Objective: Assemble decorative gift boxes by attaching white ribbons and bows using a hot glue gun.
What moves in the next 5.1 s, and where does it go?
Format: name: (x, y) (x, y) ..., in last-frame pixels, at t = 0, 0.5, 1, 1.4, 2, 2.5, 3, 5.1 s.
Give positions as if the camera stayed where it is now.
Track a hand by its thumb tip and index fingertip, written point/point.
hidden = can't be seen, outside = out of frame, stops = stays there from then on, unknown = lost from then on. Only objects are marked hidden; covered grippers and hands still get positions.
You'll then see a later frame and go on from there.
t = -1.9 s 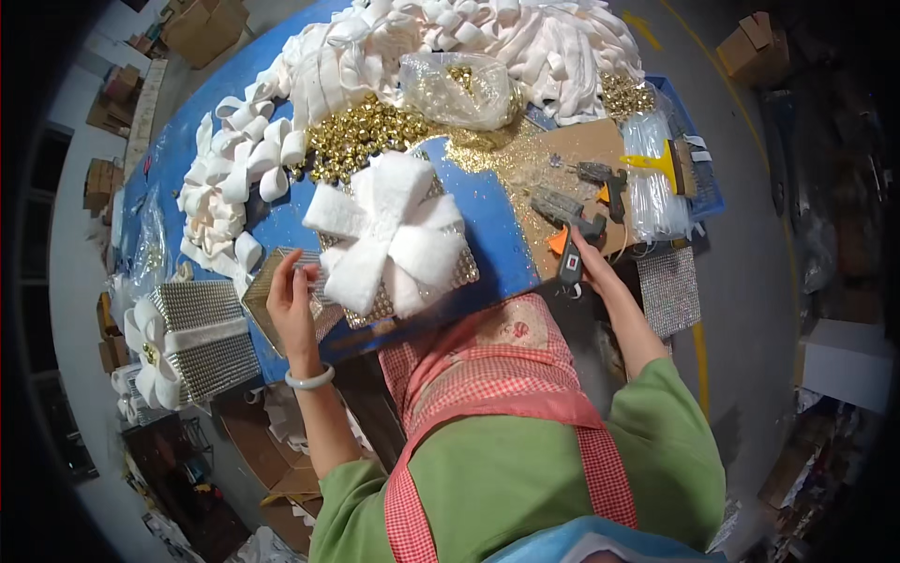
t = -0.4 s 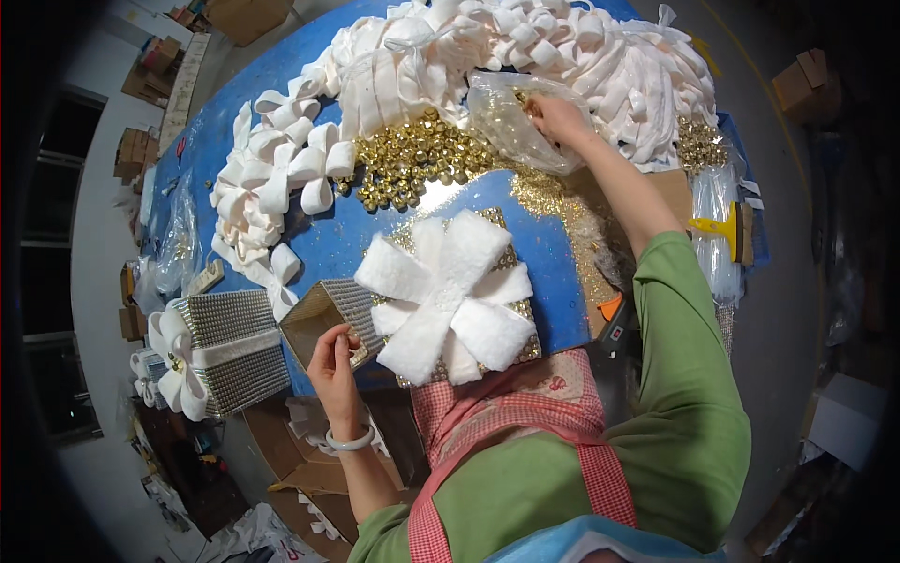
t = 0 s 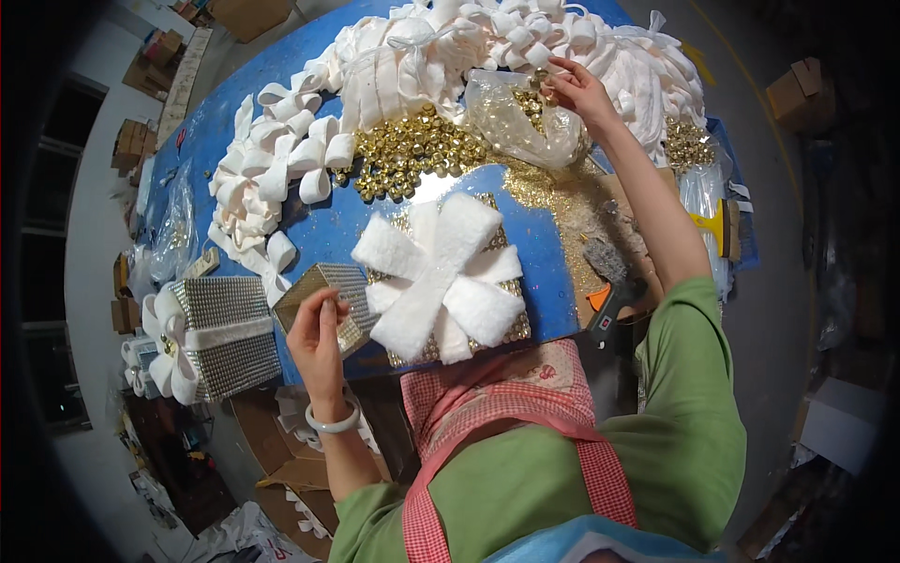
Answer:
cluster of gold bells: (541, 82) (490, 303) (469, 338) (474, 340) (467, 314) (442, 275) (442, 258) (445, 259)
left hand: (335, 303)/(342, 291) (468, 293)/(488, 267) (444, 320)/(465, 290) (457, 335)/(465, 302) (483, 319)/(481, 289) (443, 263)/(451, 241) (441, 249)/(443, 235) (434, 257)/(436, 241)
right hand: (558, 77)/(556, 61) (501, 283)/(482, 244) (505, 348)/(486, 337) (515, 350)/(489, 327) (504, 329)/(489, 319) (469, 277)/(460, 256) (462, 259)/(454, 241) (475, 261)/(470, 245)

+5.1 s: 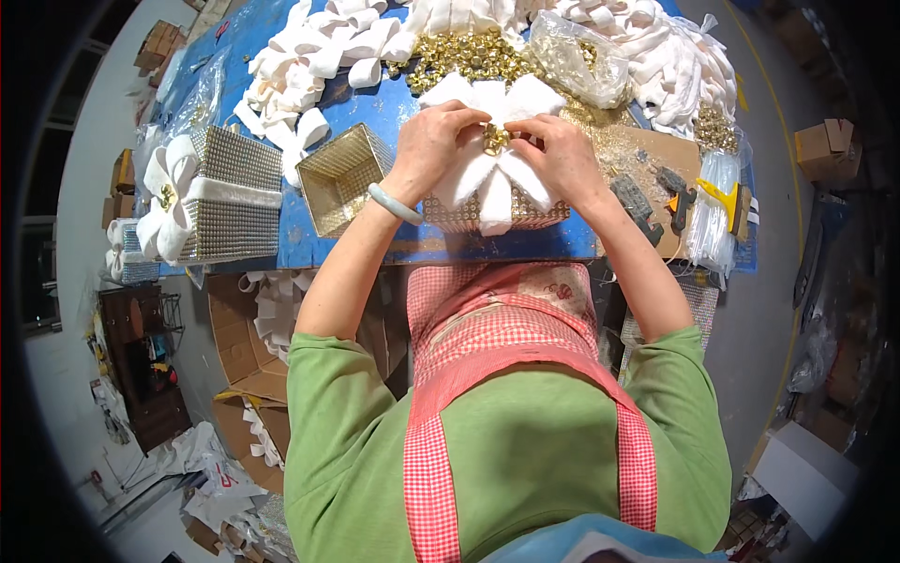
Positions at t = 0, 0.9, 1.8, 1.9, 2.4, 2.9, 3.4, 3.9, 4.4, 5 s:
left hand: (486, 133)/(490, 119) (496, 158)/(493, 147) (496, 158)/(495, 137) (496, 157)/(495, 135) (499, 156)/(499, 136) (502, 153)/(498, 136) (502, 154)/(497, 137) (497, 152)/(494, 130) (476, 137)/(476, 120) (491, 137)/(493, 128)
right hand: (524, 145)/(521, 131) (518, 146)/(516, 133) (519, 151)/(517, 139) (519, 149)/(520, 136) (519, 149)/(523, 140) (519, 146)/(522, 135) (518, 148)/(522, 140) (514, 142)/(519, 133) (576, 143)/(571, 132) (521, 146)/(524, 137)

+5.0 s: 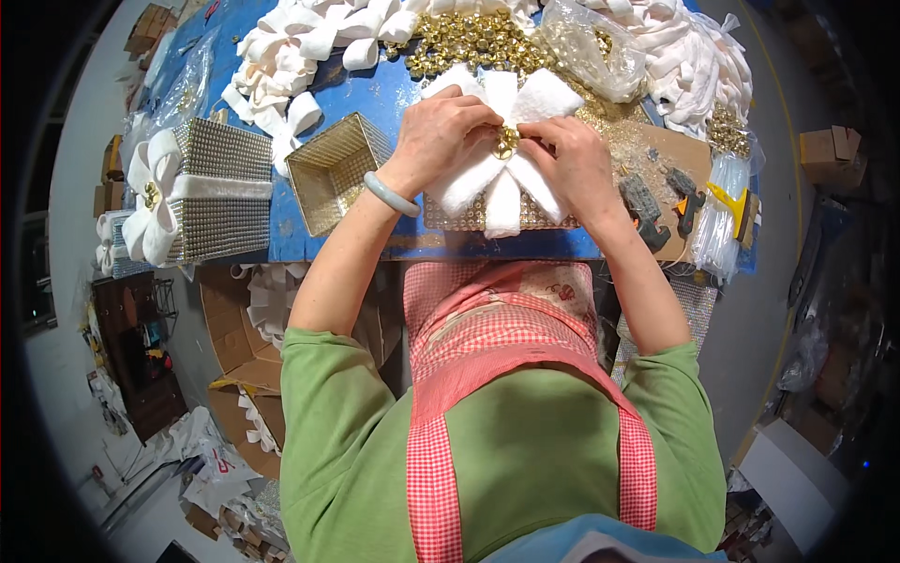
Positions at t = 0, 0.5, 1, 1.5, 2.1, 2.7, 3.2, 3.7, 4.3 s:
gold gift box with white bow: (502, 152) (502, 152) (502, 152) (502, 152) (494, 147) (499, 148) (303, 162) (282, 170) (282, 170)
open gold studded box: (339, 172) (339, 172) (339, 172) (339, 172) (339, 172) (335, 181) (175, 232) (484, 190) (489, 176)
cluster of gold bells: (506, 139) (505, 141) (504, 138) (500, 133) (500, 133) (500, 133) (500, 133) (500, 133) (245, 162)
left hand: (499, 133)/(502, 123) (499, 138)/(496, 129) (508, 156)/(498, 132) (448, 138)/(445, 112) (426, 178)/(423, 159) (303, 203)/(303, 205) (167, 307)/(167, 292) (442, 187)/(438, 173) (271, 145)/(260, 146)
right hand: (532, 145)/(535, 135) (530, 145)/(533, 135) (527, 143)/(528, 132) (590, 140)/(589, 124) (576, 176)/(574, 153) (577, 171)/(567, 158) (364, 155)/(391, 130) (597, 152)/(586, 135) (551, 174)/(559, 143)

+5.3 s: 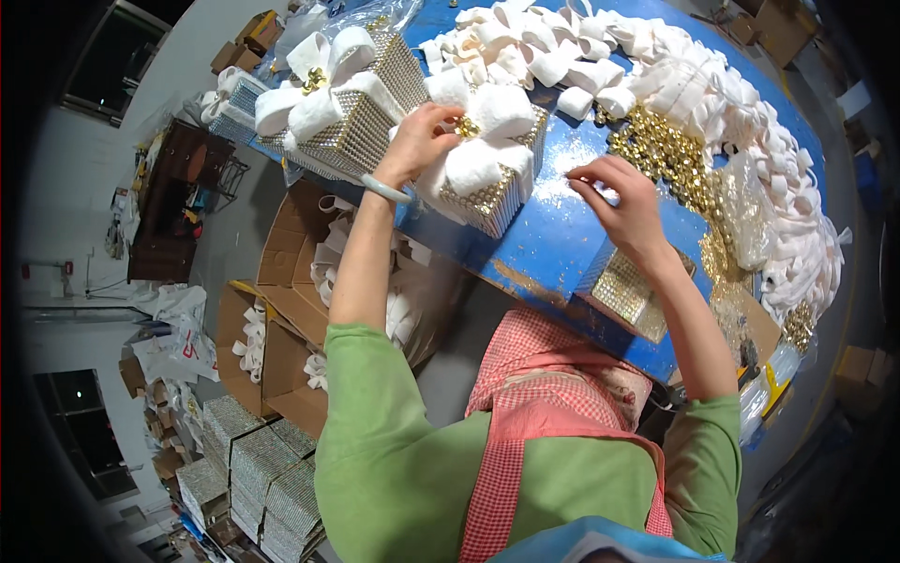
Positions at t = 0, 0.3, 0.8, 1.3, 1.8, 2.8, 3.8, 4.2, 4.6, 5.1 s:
open gold studded box: (633, 291) (633, 291) (633, 291) (633, 291) (633, 291) (633, 291) (633, 291) (633, 291) (633, 291) (657, 273)
left hand: (465, 138)/(469, 112) (464, 143)/(473, 118) (470, 145)/(477, 121) (473, 145)/(474, 124) (472, 143)/(469, 122) (474, 145)/(469, 122) (466, 143)/(471, 121) (437, 140)/(441, 122) (563, 243)/(567, 234) (611, 256)/(608, 235)
right hand: (587, 185)/(586, 175) (505, 132)/(499, 125) (495, 143)/(492, 133) (491, 139)/(495, 134) (520, 134)/(522, 130) (504, 139)/(504, 132) (489, 141)/(488, 129) (655, 196)/(654, 184) (693, 323)/(687, 315) (662, 311)/(679, 292)

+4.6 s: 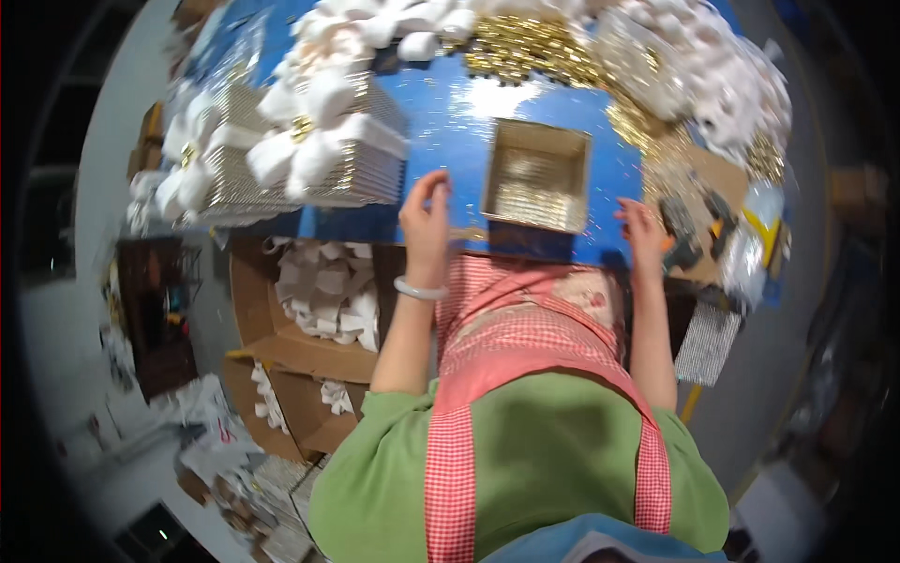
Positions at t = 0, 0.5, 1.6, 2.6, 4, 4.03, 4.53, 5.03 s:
open gold studded box: (537, 176) (560, 169) (579, 178) stops
small glue gun: (720, 215) (720, 215) (716, 225) (726, 250) (756, 390) (755, 390) (738, 463) (769, 422)
white ribbon strips: hidden hidden hidden (732, 102) (755, 358) (753, 358) (793, 283) (763, 374)
left hand: (454, 184)/(457, 174) (513, 175)/(507, 157) (493, 141)/(496, 144) (730, 134)/(736, 137) (765, 357)/(758, 359) (760, 358)/(753, 360) (785, 96)/(791, 93) (760, 402)/(769, 392)
right hand: (639, 206)/(630, 201) (594, 207)/(609, 180) (717, 237)/(730, 244) (718, 257)/(714, 254) (754, 371)/(761, 373) (754, 371)/(761, 374) (743, 441)/(743, 449) (764, 401)/(773, 405)

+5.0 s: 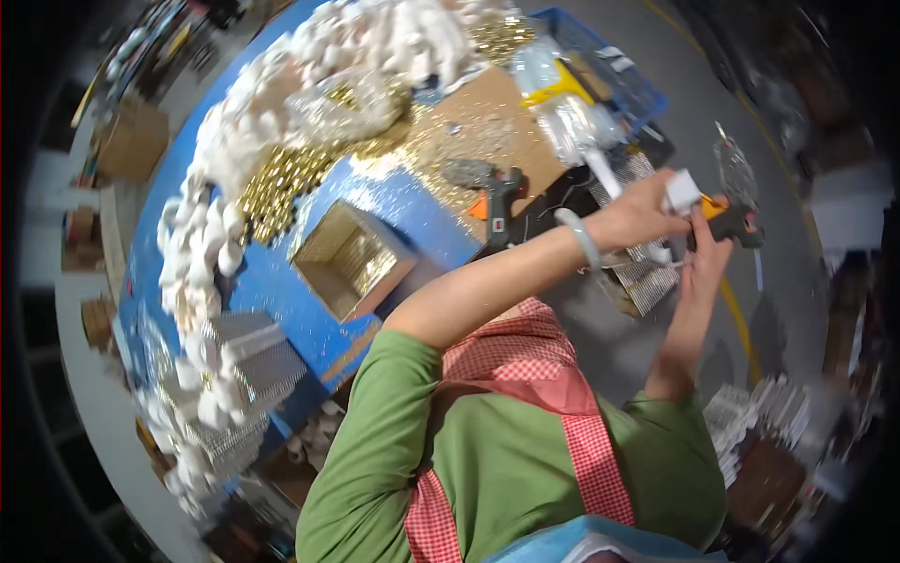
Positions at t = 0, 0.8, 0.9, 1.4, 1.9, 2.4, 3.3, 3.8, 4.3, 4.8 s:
open gold studded box: (352, 260) (352, 260) (352, 260) (352, 260) (357, 262) (381, 265) (375, 270) (363, 270) (331, 254) (331, 254)
small glue gun: (734, 214) (670, 176) (660, 174) (443, 234) (455, 246) (470, 292) (469, 283) (469, 268) (405, 254) (365, 252)
white ribbon strips: (672, 194) (165, 250) (173, 258) (277, 306) (294, 310) (312, 307) (311, 311) (299, 310) (300, 322) (326, 322)
left hand: (693, 222)/(694, 200) (131, 244)/(135, 231) (141, 255)/(146, 244) (311, 301)/(313, 295) (346, 292)/(324, 278) (387, 310)/(353, 293) (385, 309)/(353, 293) (359, 286)/(336, 269) (324, 333)/(314, 298) (383, 331)/(366, 302)
right hand: (705, 209)/(720, 198) (645, 176)/(653, 163) (631, 174)/(638, 161) (456, 257)/(458, 258) (463, 272)/(465, 270) (476, 311)/(484, 298) (475, 306)/(487, 290) (483, 284)/(484, 292) (417, 297)/(410, 280) (374, 300)/(374, 277)

